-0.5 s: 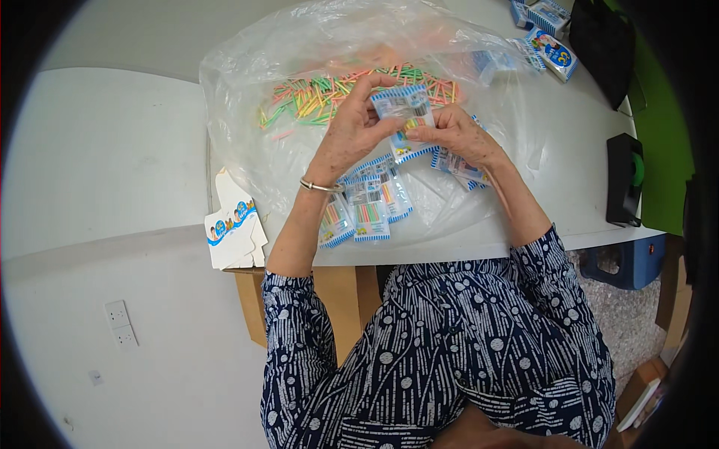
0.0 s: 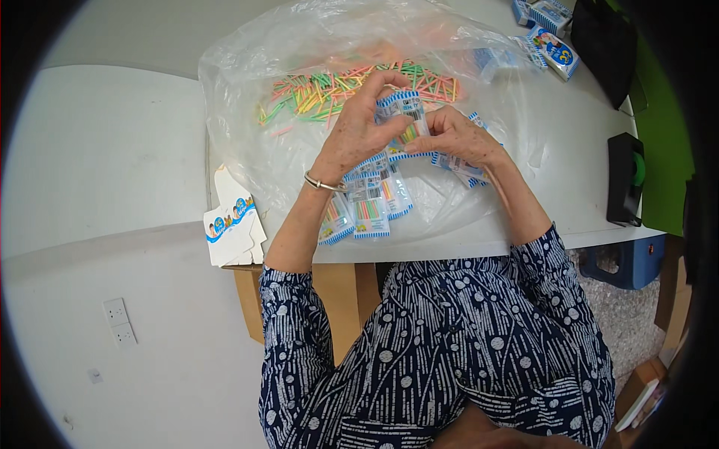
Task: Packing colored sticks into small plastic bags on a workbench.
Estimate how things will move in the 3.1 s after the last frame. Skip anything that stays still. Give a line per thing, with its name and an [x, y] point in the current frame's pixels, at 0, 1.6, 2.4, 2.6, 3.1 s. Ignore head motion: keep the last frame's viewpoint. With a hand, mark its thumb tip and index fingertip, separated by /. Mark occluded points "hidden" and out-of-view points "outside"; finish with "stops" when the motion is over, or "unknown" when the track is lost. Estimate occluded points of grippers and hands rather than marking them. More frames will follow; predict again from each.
small clear bag with blue striped edges: [406, 123] [406, 135] [399, 141] [394, 140] [384, 167]
pink stick: hidden [364, 87] [369, 112] [357, 108] hidden
left hand: [408, 121]/[406, 85] [359, 86]/[353, 71] [357, 100]/[363, 96] [340, 95]/[351, 93] [368, 160]/[367, 155]
right hand: [406, 148]/[418, 152] [411, 143]/[423, 155] [406, 145]/[413, 157] [403, 148]/[409, 159] [423, 135]/[419, 128]

